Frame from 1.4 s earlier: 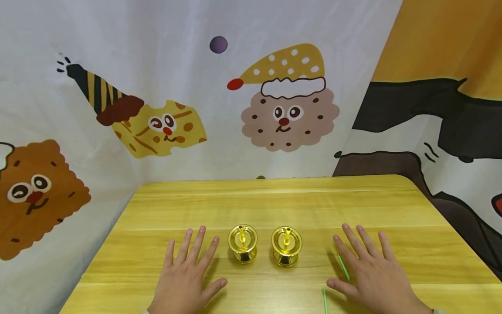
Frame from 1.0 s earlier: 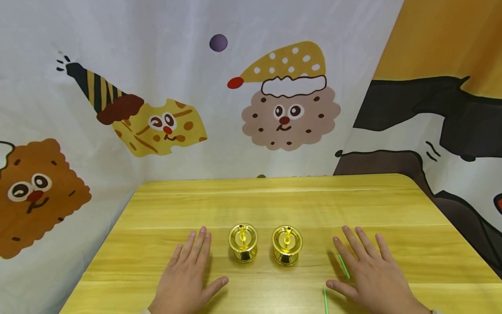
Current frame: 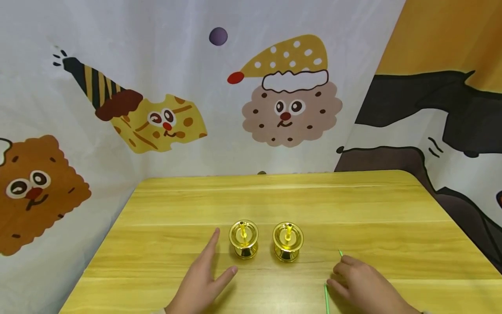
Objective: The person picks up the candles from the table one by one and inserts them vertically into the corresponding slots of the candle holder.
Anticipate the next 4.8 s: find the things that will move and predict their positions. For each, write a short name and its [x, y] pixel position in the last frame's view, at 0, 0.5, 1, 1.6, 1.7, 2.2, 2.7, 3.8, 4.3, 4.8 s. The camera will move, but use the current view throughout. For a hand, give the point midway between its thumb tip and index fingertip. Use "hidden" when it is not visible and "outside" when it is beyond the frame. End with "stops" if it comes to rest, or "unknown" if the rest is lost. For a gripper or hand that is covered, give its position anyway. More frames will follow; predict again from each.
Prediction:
thin green candle: [327, 299] [327, 299] [325, 295] [322, 296] [321, 296] [318, 295] [311, 280] [276, 257] [263, 247] [256, 236]
left hand: [228, 248] [234, 244] [240, 237] [246, 232] stops
right hand: [331, 285] [327, 298] [326, 303] [326, 306] [325, 306] [326, 305] [315, 289] [279, 267] [266, 255] [258, 243]

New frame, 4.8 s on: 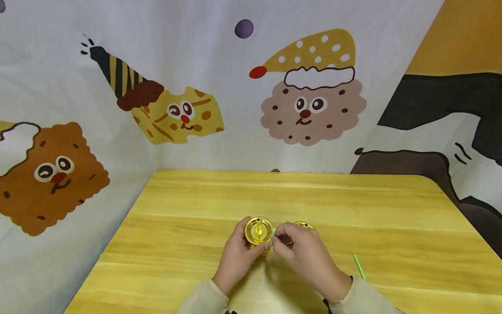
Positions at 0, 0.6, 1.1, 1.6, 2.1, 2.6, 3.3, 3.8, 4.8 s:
thin green candle: [273, 235] [267, 220] [260, 212] stops
left hand: [260, 231] [261, 230] [262, 230] [261, 229] [261, 229] [260, 229] [253, 241] [257, 249] [301, 240]
right hand: [275, 241] [268, 225] [262, 216] [260, 218] [260, 220] [259, 221] [271, 236] [299, 246] [333, 255]

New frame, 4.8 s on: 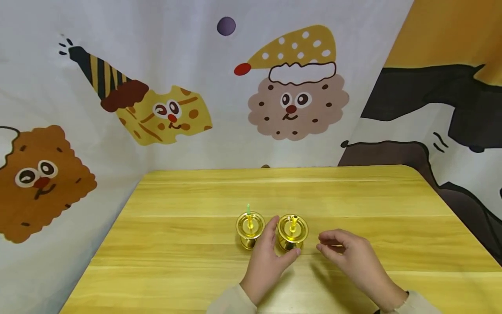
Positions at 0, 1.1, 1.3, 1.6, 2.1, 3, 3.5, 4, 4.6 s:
thin green candle: hidden [346, 249] [343, 248] [342, 247] [337, 243] [320, 224] [312, 217] [304, 211] [297, 207]
left hand: [290, 232] [296, 224] stops
right hand: [320, 245] [347, 256] [348, 258] [348, 257] [341, 250] [323, 229] [314, 220] [307, 214] [301, 210]

